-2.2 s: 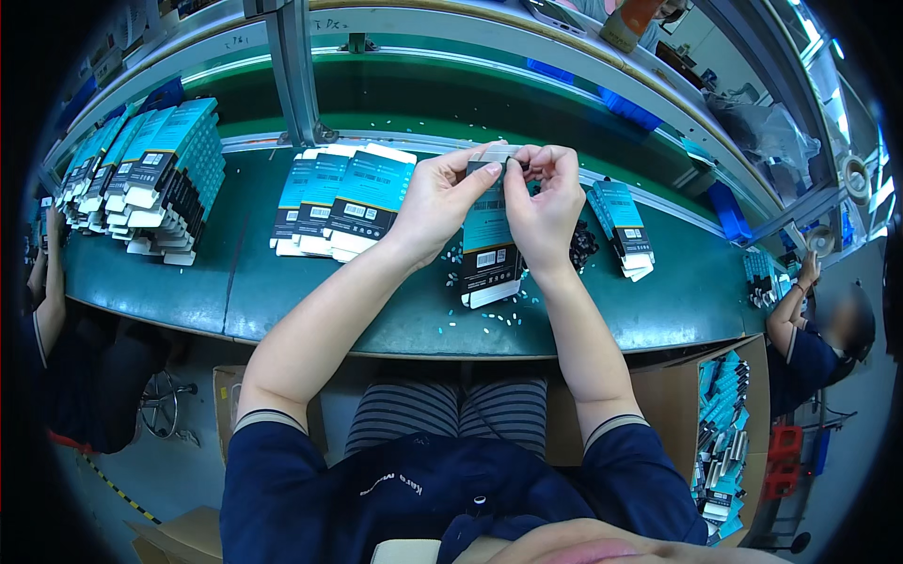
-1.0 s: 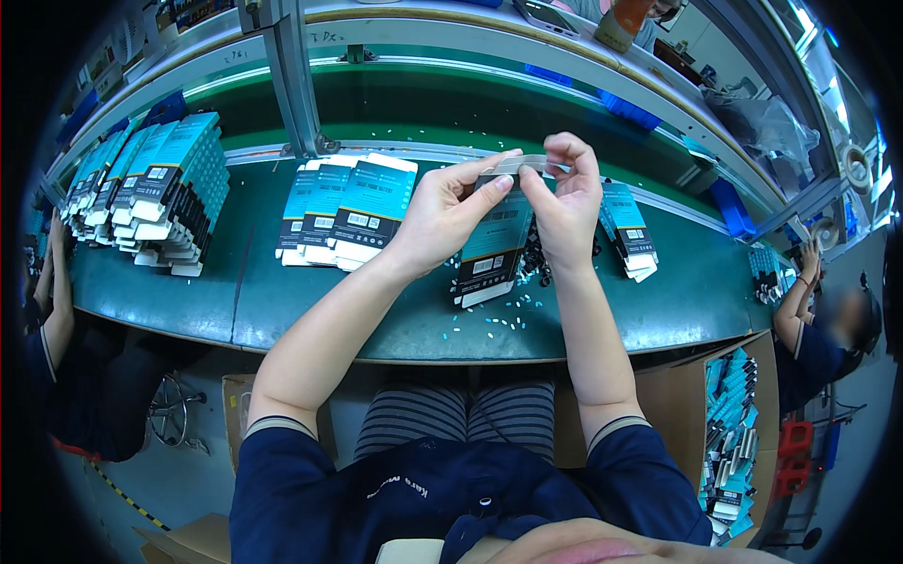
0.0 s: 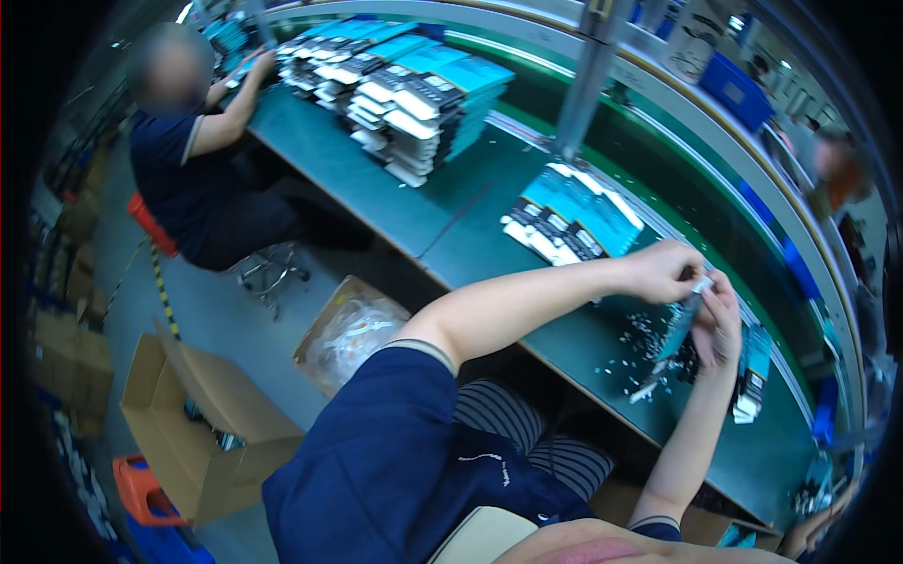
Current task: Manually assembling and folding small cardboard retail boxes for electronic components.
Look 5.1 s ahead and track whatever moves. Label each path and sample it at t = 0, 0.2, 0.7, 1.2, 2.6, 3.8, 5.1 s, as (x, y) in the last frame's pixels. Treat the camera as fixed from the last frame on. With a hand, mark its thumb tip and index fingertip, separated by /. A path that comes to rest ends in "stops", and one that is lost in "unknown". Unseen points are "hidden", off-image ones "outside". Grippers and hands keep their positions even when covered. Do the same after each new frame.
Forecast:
teal and black retail box: (674, 336) (671, 330) (683, 310) (686, 251) (667, 314) (661, 316) (766, 364)
left hand: (692, 291)/(691, 283) (688, 285)/(682, 280) (712, 292)/(702, 314) (694, 225)/(702, 250) (686, 256)/(678, 259) (687, 258)/(671, 256) (701, 233)/(701, 225)
right hand: (706, 287)/(708, 278) (712, 281)/(709, 272) (728, 275)/(730, 262) (707, 266)/(691, 277) (709, 280)/(701, 277) (701, 270)/(702, 282) (755, 381)/(782, 358)

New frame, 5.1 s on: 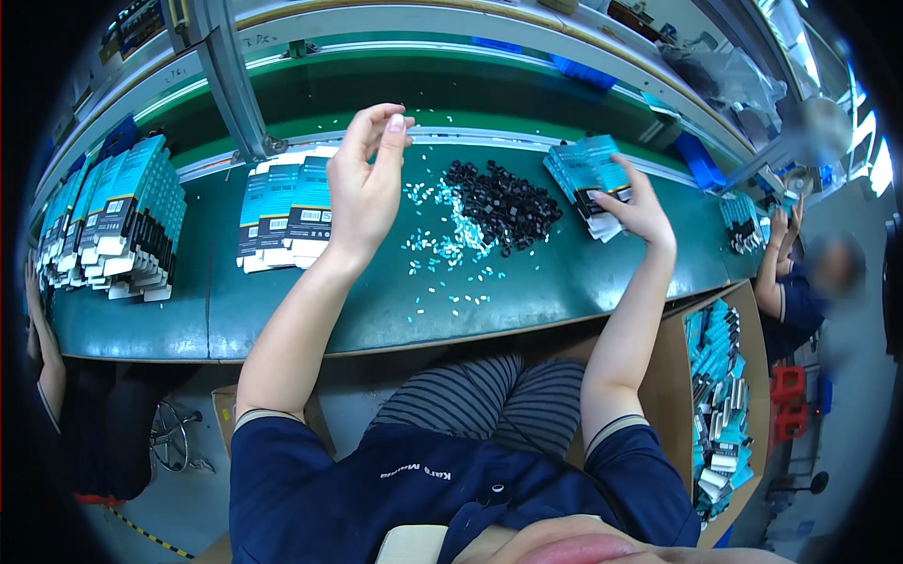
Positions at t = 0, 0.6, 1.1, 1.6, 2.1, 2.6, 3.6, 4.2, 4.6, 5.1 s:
large cardboard carton of teal boxes: (694, 402) (694, 402) (694, 402) (658, 434) (664, 417) (666, 425) (688, 395) stops
left hand: (401, 120)/(404, 111) (388, 120)/(391, 117) (380, 125)/(381, 117) (437, 156)/(444, 146) (439, 155)/(443, 144) (447, 160)/(453, 154) (483, 215)/(479, 207) (512, 337)/(545, 313) (529, 341)/(559, 318) (526, 333)/(557, 311)
right hand: (597, 198)/(614, 158) (584, 206)/(599, 146) (643, 197)/(663, 182) (670, 365)/(690, 343) (669, 364)/(687, 344) (668, 363)/(690, 341) (690, 347)/(707, 343) (509, 320)/(509, 315) (408, 302)/(406, 298) (419, 352)/(416, 350)

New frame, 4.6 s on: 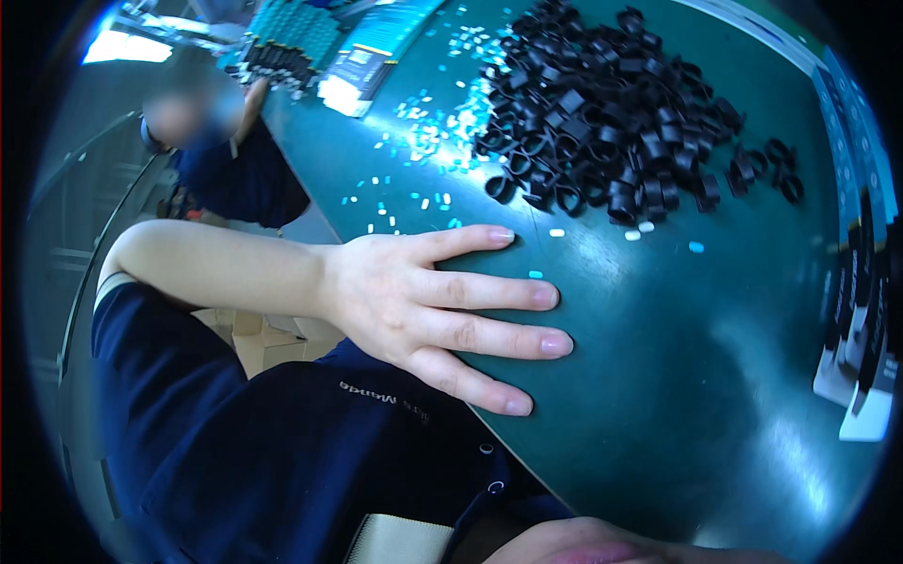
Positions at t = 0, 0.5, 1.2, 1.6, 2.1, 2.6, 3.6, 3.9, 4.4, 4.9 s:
teal and black retail box: (374, 49) (374, 49) (374, 49) (405, 41) (420, 40) outside (304, 1) outside (296, 4) (310, 36)
left hand: (473, 376)/(526, 409) (476, 361)/(524, 397) (473, 397)/(533, 409) (431, 40)/(405, 17) (437, 42)/(419, 20) outside outside outside outside outside
right hand: (596, 228)/(599, 222) (564, 285)/(566, 280) (618, 399)/(623, 399) (498, 524)/(506, 509) outside unknown

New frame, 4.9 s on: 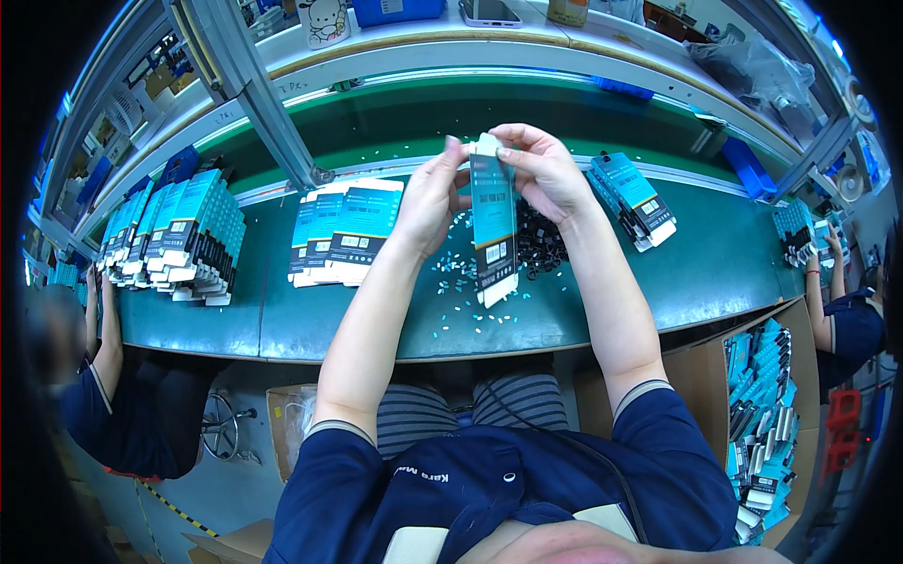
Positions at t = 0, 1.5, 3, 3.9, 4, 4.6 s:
teal and black retail box: (492, 221) (435, 173) (475, 232) (473, 165) (498, 160) (625, 179)
left hand: (471, 151)/(491, 151) (433, 146)/(462, 140) (451, 166)/(441, 162) (401, 139)/(395, 152) (395, 138)/(392, 152) (366, 135)/(367, 143)
right hand: (499, 152)/(492, 128) (486, 153)/(473, 177) (489, 163)/(492, 156) (496, 218)/(504, 141) (525, 212)/(528, 138) (626, 203)/(636, 148)

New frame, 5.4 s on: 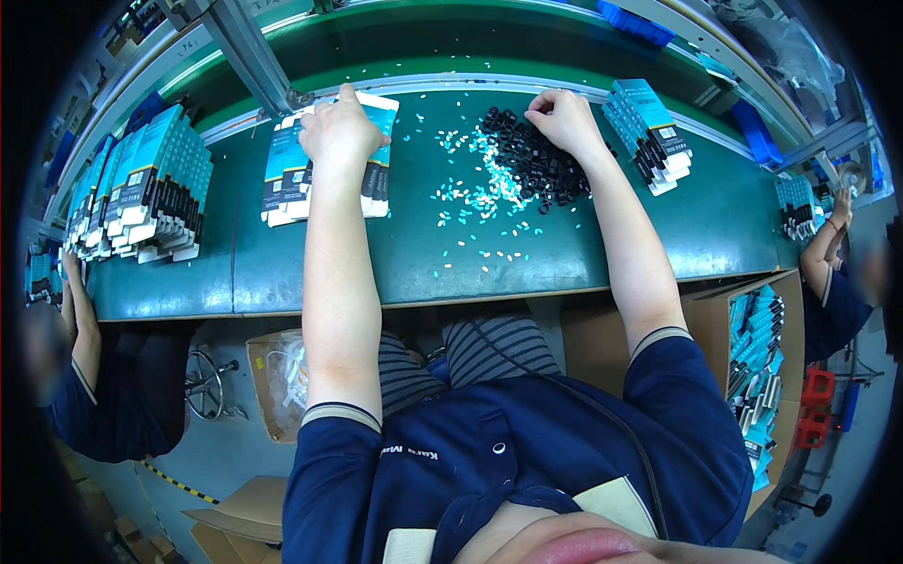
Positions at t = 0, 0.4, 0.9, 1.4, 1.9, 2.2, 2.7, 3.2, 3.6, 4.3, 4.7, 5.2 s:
teal and black retail box: (364, 152) (416, 117) (517, 154) (519, 151) (517, 151) (521, 147) (526, 179) (521, 181) (532, 163) (457, 93) (469, 98) (496, 125)
small black plastic hook: (532, 113) (547, 73) (527, 80) (534, 83) (532, 82) (527, 88) (519, 98) (511, 108) hidden hidden hidden (487, 58)
left hand: (376, 138)/(341, 87) (409, 66)/(410, 67) (513, 103)/(519, 93) (522, 105)/(531, 88) (523, 107)/(528, 87) (531, 106)/(535, 87) (510, 107)/(517, 102) (492, 115)/(481, 117) (465, 86)/(467, 82) (427, 50)/(480, 60) (424, 52)/(462, 61) (478, 75)/(464, 61)
right hand: (529, 114)/(534, 110) (545, 78)/(545, 70) (528, 84)/(528, 61) (535, 85)/(538, 64) (533, 85)/(535, 75) (545, 81)/(546, 60) (527, 101)/(521, 87) (523, 101)/(512, 92) (543, 82)/(532, 70) (514, 83)/(499, 111) (493, 104)/(483, 135) (513, 78)/(515, 59)

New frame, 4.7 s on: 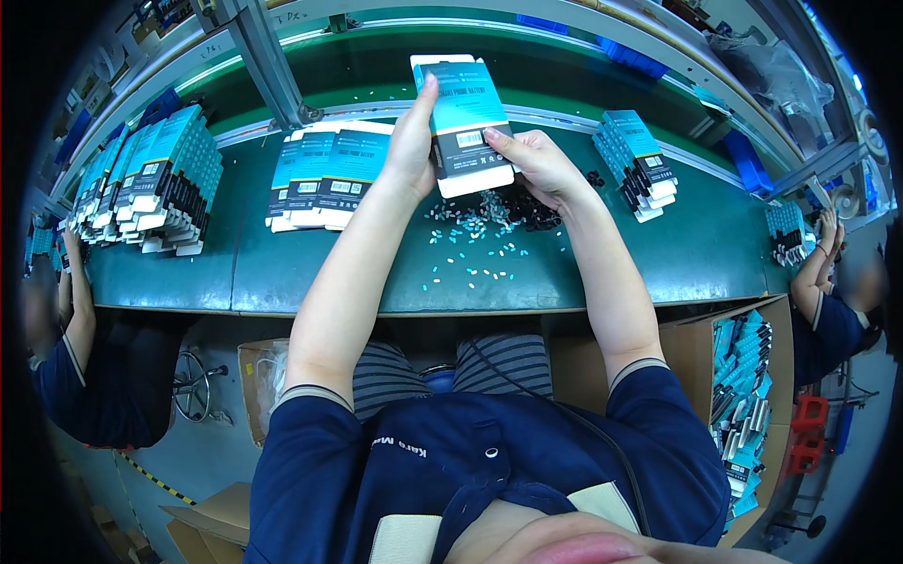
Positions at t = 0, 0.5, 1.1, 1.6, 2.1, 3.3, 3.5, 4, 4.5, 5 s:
teal and black retail box: (464, 124) (488, 150) (491, 180) (494, 187) (634, 121) (648, 150) stops
teal and black retail box: (353, 173) (353, 173) (353, 173) (353, 173) (353, 173) (371, 169) (394, 150) (500, 180) (512, 181) (511, 181)
small black plastic hook: hidden (485, 87) (491, 105) hidden hidden hidden hidden hidden hidden hidden
left hand: (428, 79)/(462, 89) (475, 103)/(463, 90) (474, 107)/(466, 101) (486, 114)/(462, 120) (411, 79)/(402, 88) (377, 140)/(347, 106) (403, 109)/(382, 91) (486, 129)/(483, 123) (501, 134)/(504, 127) (501, 135)/(509, 127)
right hand: (487, 130)/(477, 159) (507, 107)/(511, 89) (516, 106)/(506, 105) (508, 109)/(524, 121) (650, 102)/(648, 85) (533, 116)/(533, 112) (519, 112)/(522, 106) (513, 122)/(509, 108) (515, 117)/(522, 96) (510, 117)/(522, 109)

